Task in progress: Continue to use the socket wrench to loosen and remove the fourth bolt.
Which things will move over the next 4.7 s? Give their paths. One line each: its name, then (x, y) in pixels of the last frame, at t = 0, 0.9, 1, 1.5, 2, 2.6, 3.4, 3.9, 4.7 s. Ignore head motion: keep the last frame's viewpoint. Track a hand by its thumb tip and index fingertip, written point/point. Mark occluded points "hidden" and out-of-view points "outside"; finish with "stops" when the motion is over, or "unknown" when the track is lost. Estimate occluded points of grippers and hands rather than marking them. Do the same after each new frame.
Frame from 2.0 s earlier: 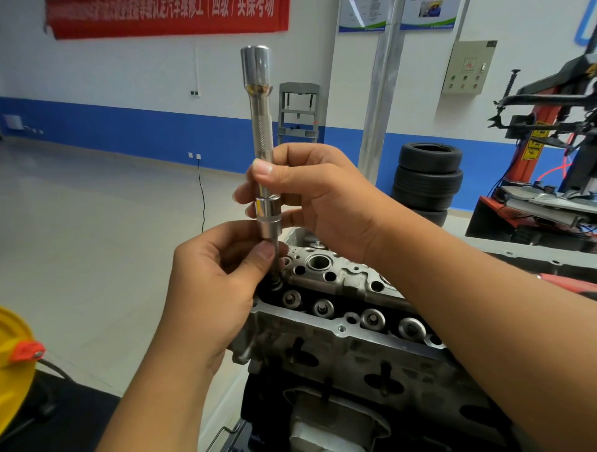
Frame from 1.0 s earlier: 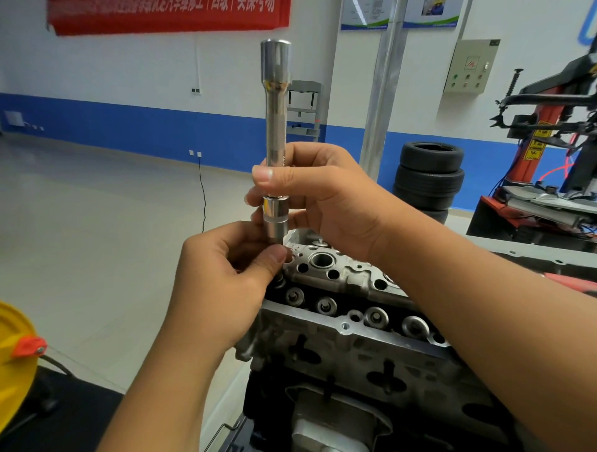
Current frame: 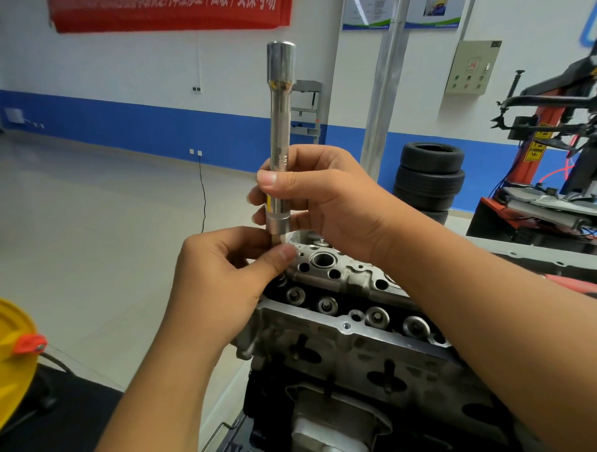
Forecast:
steel extension bar with bit socket: (279, 157) (281, 155) (279, 155) (282, 154) (261, 156) (254, 159) (274, 157) (269, 155) (264, 157)
left hand: (294, 243)/(289, 237) (288, 239)/(285, 240) (278, 240)/(288, 239) (273, 242)/(285, 224) (271, 257)/(276, 243) (268, 241)/(285, 239) (274, 234)/(290, 224) (272, 238)/(291, 233) (264, 237)/(287, 232)
right hand: (260, 186)/(261, 184) (261, 166)/(271, 177) (261, 162)/(274, 176) (259, 162)/(274, 175) (255, 155)/(262, 174) (259, 155)/(263, 181) (252, 188)/(269, 182) (251, 191)/(267, 192) (251, 179)/(268, 184)

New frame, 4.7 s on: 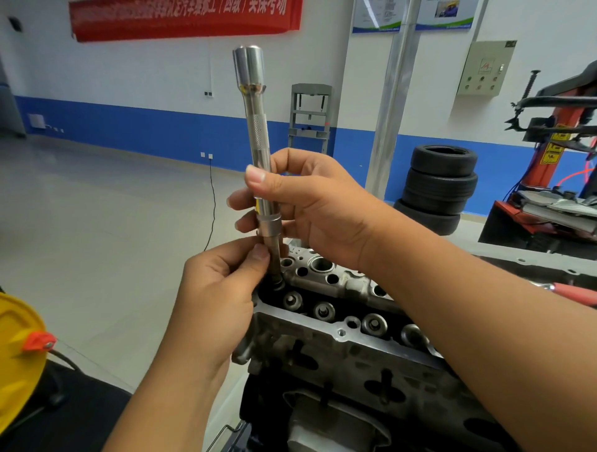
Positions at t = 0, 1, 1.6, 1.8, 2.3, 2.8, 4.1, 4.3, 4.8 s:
steel extension bar with bit socket: (261, 160) (254, 160) (253, 161) (262, 160) (258, 160) (257, 153) (287, 102) (282, 88) (253, 52)
long dark cylinder head bolt: (278, 284) (277, 285) (276, 285) (277, 284) (277, 284) (279, 281) (271, 257) (272, 246) (259, 237)
left hand: (262, 241)/(284, 235) (264, 244)/(282, 235) (278, 244)/(274, 229) (272, 237)/(286, 237) (283, 245)/(274, 248) (280, 248)/(282, 236) (286, 250)/(287, 255) (286, 239)/(288, 245) (271, 208)/(275, 239)
right hand: (247, 182)/(264, 188) (248, 173)/(247, 193) (241, 182)/(243, 200) (246, 180)/(260, 190) (243, 182)/(257, 192) (249, 168)/(250, 192) (272, 116)/(264, 144) (269, 117)/(261, 143) (251, 85)/(239, 115)

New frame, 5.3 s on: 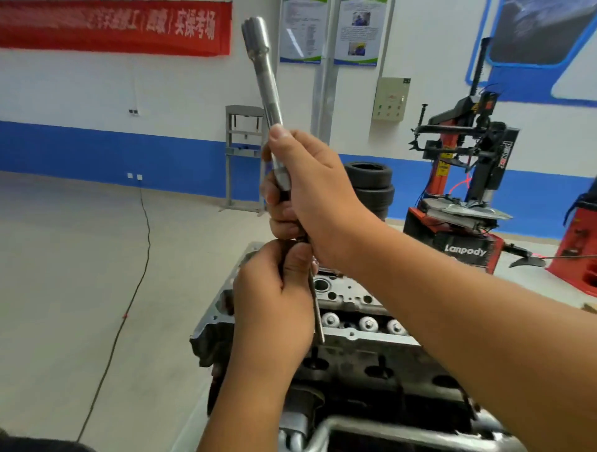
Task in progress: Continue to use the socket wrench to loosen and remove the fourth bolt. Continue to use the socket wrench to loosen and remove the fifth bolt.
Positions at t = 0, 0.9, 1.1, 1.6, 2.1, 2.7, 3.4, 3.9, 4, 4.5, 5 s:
steel extension bar with bit socket: (275, 129) hidden hidden hidden outside (304, 173) (415, 205) (437, 212) (432, 214) (467, 221) (454, 212)
red-handled ratchet wrench: (401, 277) (401, 277) (401, 277) (401, 277) (401, 277) (377, 273) (499, 223) (548, 228) (551, 226) (535, 140) (543, 139)

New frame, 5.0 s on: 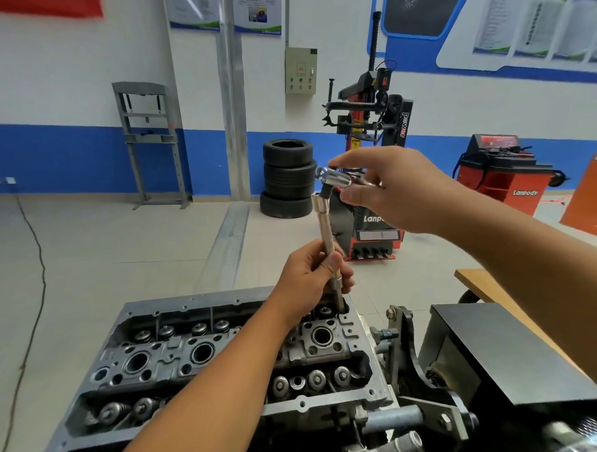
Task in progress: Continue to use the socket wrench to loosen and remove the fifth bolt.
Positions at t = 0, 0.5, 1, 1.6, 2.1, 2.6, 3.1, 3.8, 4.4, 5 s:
steel extension bar with bit socket: (329, 250) (335, 251) (339, 254) (338, 257) (339, 252) (342, 253) (339, 248) (338, 252) (345, 257) (351, 250)
red-handled ratchet wrench: (387, 186) (387, 181) (389, 183) (397, 196) (397, 194) (410, 206) (396, 192) (402, 200) (469, 226) (426, 212)
left hand: (339, 250)/(344, 257) (342, 256)/(351, 253) (344, 257)/(348, 258) (347, 258)/(351, 258) (347, 251)/(349, 249) (354, 287)/(354, 275) (351, 269)/(348, 276) (348, 269)/(352, 268) (352, 253)/(361, 272) (354, 245)/(362, 269)
right hand: (340, 187)/(328, 158) (342, 185)/(324, 155) (343, 194)/(340, 180) (347, 206)/(335, 181) (346, 194)/(333, 171) (351, 207)/(342, 184) (330, 197)/(337, 184) (329, 205)/(342, 194) (296, 206)/(348, 214) (322, 212)/(355, 203)

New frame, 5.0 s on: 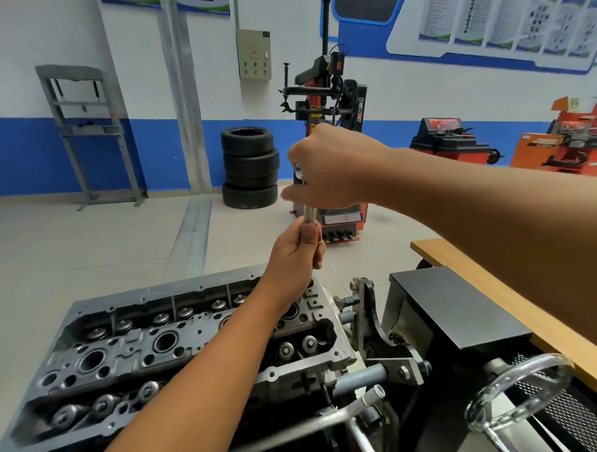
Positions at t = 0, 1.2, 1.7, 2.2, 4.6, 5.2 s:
steel extension bar with bit socket: (310, 224) hidden hidden hidden (316, 240) (302, 227)
red-handled ratchet wrench: (373, 177) (408, 177) (370, 166) (351, 160) (172, 314) (172, 314)
left hand: (312, 218)/(321, 241) (323, 147)/(329, 188) (318, 143)/(341, 180) (331, 153)/(340, 193) (329, 247)/(322, 233) (300, 224)/(311, 224)
right hand: (279, 188)/(310, 177) (340, 135)/(364, 170) (337, 135)/(354, 162) (332, 134)/(346, 160) (345, 237)/(339, 245) (290, 256)/(300, 254)

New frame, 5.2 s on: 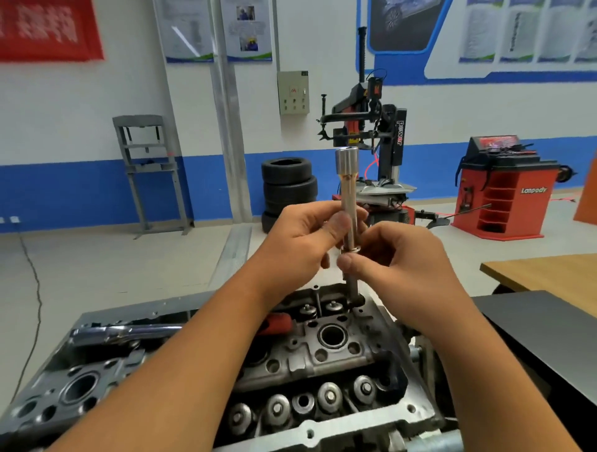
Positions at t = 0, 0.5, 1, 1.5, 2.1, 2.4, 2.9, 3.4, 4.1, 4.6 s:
left hand: (347, 217)/(362, 219) (347, 215)/(353, 212) (353, 217)/(353, 214) (350, 215)/(351, 214) (339, 217)/(353, 213) (353, 222)/(352, 217) (341, 216)/(355, 204) (345, 220)/(354, 204) (356, 226)/(350, 207) (351, 224)/(356, 207)
right hand: (335, 262)/(348, 259) (336, 247)/(342, 253) (337, 246)/(344, 253) (338, 250)/(348, 250) (343, 244)/(338, 254) (345, 245)/(347, 247) (342, 248)/(344, 248) (351, 235)/(340, 250) (332, 256)/(351, 246) (340, 247)/(352, 245)

